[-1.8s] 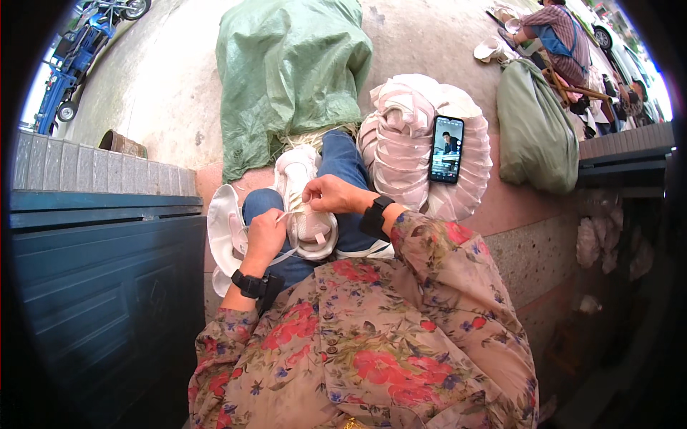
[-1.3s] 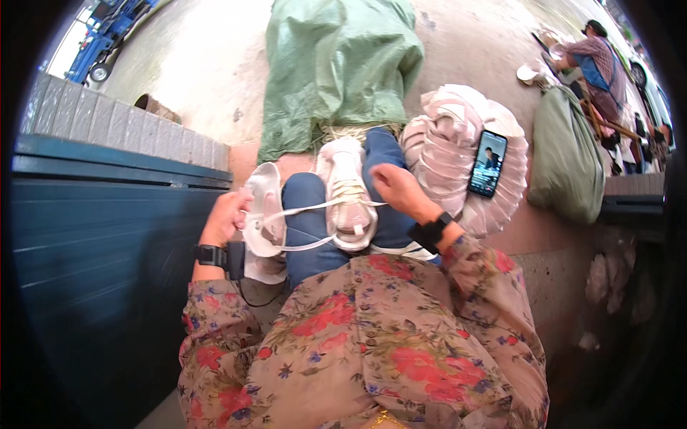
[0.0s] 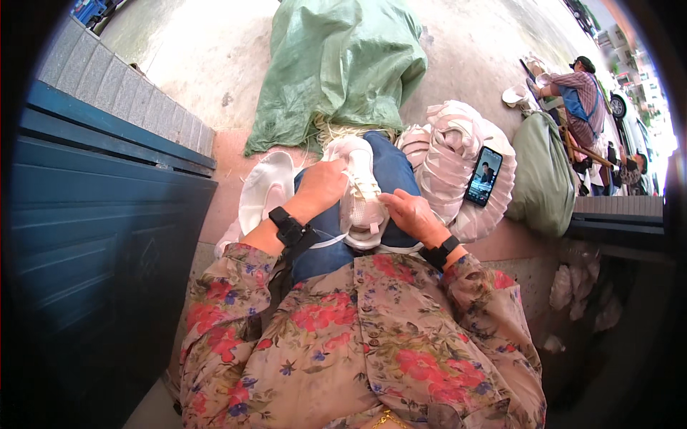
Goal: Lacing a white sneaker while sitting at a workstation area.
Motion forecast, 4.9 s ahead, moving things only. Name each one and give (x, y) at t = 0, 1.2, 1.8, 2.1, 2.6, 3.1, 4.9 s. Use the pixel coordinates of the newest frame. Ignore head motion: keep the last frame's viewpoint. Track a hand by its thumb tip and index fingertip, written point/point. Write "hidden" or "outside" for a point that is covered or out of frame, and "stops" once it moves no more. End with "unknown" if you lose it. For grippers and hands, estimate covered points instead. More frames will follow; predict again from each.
left hand: (345, 173)/(340, 175) (277, 188)/(281, 169) (304, 187)/(305, 191) (302, 168)/(312, 167) (338, 209)/(335, 206) (335, 204)/(335, 199) (342, 211)/(340, 203)
right hand: (392, 206)/(385, 198) (397, 199)/(391, 187) (421, 191)/(418, 178) (449, 165)/(440, 157) (400, 221)/(396, 212) (401, 222)/(401, 222) (381, 205)/(379, 200)

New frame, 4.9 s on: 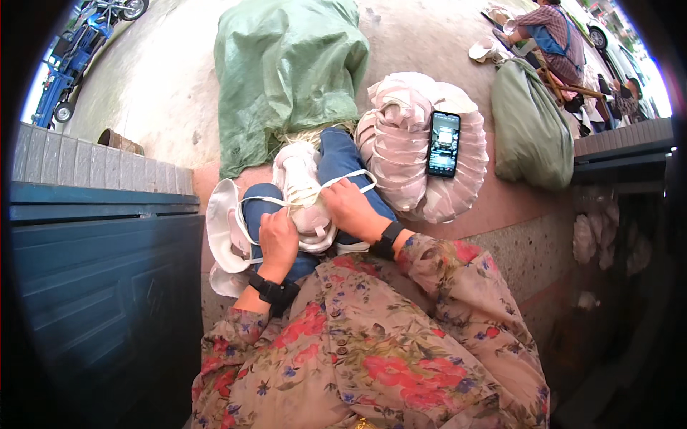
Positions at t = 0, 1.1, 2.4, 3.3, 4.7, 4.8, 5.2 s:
left hand: (291, 219)/(289, 212) (285, 210)/(282, 215) (288, 207)/(288, 204) (241, 157)/(249, 160) (285, 223)/(286, 223) (283, 220)/(284, 219) (292, 217)/(290, 219)
right hand: (331, 204)/(327, 200) (377, 116)/(373, 120) (399, 111)/(390, 121) (438, 87)/(428, 91) (337, 207)/(335, 204) (338, 205)/(337, 203) (339, 203)/(346, 204)

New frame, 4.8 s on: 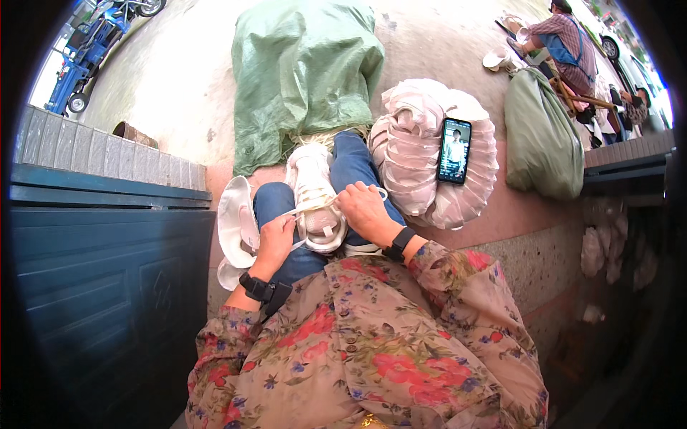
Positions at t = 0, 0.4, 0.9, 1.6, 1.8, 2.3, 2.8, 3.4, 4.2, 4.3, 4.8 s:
white sneaker upper: (237, 222) (237, 222) (237, 222) (237, 222) (237, 222) (237, 222) (237, 222) (241, 220) (246, 218) (263, 219) (267, 228)
left hand: (292, 220)/(292, 219) (300, 217)/(299, 219) (298, 219)/(295, 222) (301, 222)/(299, 221) (308, 224)/(307, 221) (305, 217)/(304, 216) (303, 183)/(305, 186) (251, 171)/(242, 158) (211, 229)/(208, 236) (236, 248)/(234, 253) (255, 259)/(251, 246)
right hand: (346, 207)/(345, 205) (347, 205)/(354, 206) (347, 204)/(355, 206) (347, 208)/(349, 202) (346, 215)/(342, 209) (332, 212)/(329, 206) (307, 183)/(311, 181) (347, 162)/(352, 149) (244, 247)/(253, 242) (225, 234)/(227, 240) (259, 240)/(282, 244)

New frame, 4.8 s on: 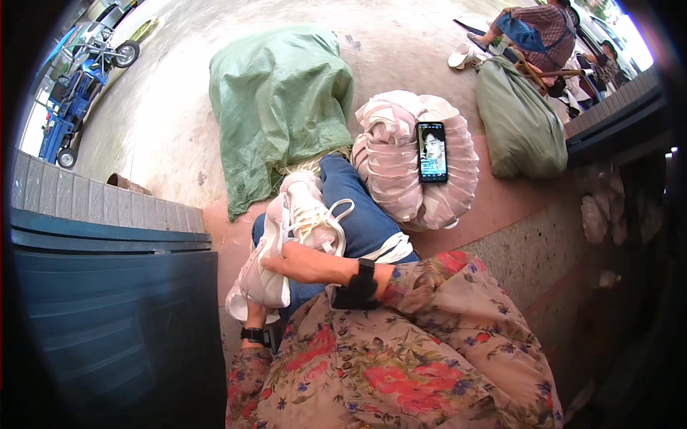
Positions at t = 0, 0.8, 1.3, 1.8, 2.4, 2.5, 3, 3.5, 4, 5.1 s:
white sneaker upper: (269, 252) (318, 228) (315, 228) (309, 223) (308, 224) (307, 225) (309, 225) stops
white shoelace: hidden hidden hidden hidden hidden hidden hidden hidden (377, 252) (334, 226)
left hand: (263, 286)/(257, 275) (326, 293)/(326, 270) (321, 282)/(319, 267) (324, 279)/(329, 255) (305, 259)/(287, 241) (300, 255)/(285, 246) (302, 253)/(297, 251) (296, 253)/(297, 239) (372, 258)/(365, 255) (282, 243)/(288, 243)
right hand: (263, 262)/(286, 266) (329, 207)/(317, 207) (349, 225)/(337, 248) (339, 224)/(328, 240) (334, 238)/(330, 228) (331, 239)/(328, 228) (332, 246)/(327, 232) (371, 218)/(368, 212) (387, 249)/(382, 244) (386, 205)/(380, 200)

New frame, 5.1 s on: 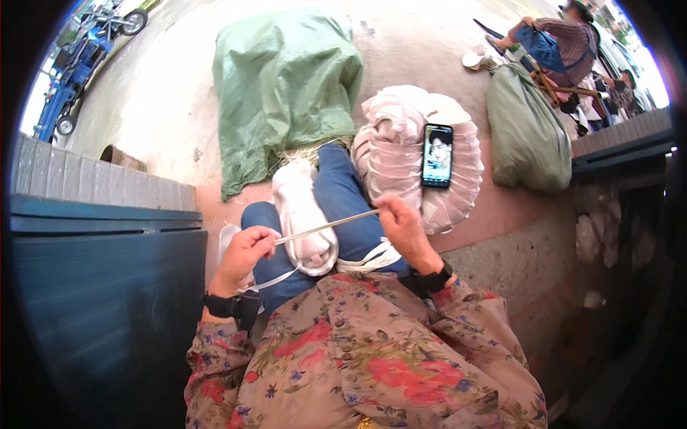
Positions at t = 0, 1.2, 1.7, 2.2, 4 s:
white shoelace: (327, 225) (310, 208) (305, 207) stops
left hand: (272, 238)/(279, 238) (303, 211)/(297, 210) (300, 209)/(295, 209) (300, 208)/(295, 209) (70, 298)/(71, 293)
right hand: (384, 208)/(379, 202) (319, 208)/(322, 209) (311, 205)/(314, 204) (313, 204)/(316, 204) (565, 173)/(564, 170)

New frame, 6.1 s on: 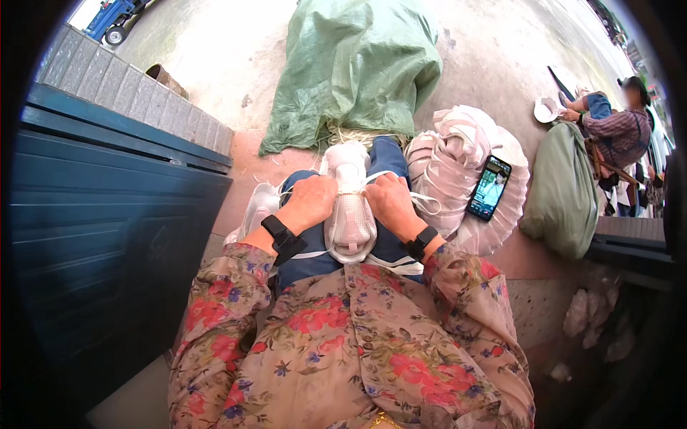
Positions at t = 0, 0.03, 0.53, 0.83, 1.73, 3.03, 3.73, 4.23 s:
white shoelace: (350, 193) (350, 193) (352, 194) (350, 194) (347, 199) (331, 191) stops
right hand: (366, 197)/(373, 198) (366, 197)/(373, 198) (367, 198)/(372, 199) (362, 204)/(371, 199) (363, 204)/(363, 198) (341, 203)/(347, 204) (344, 204)/(345, 204) (344, 209)/(342, 208)

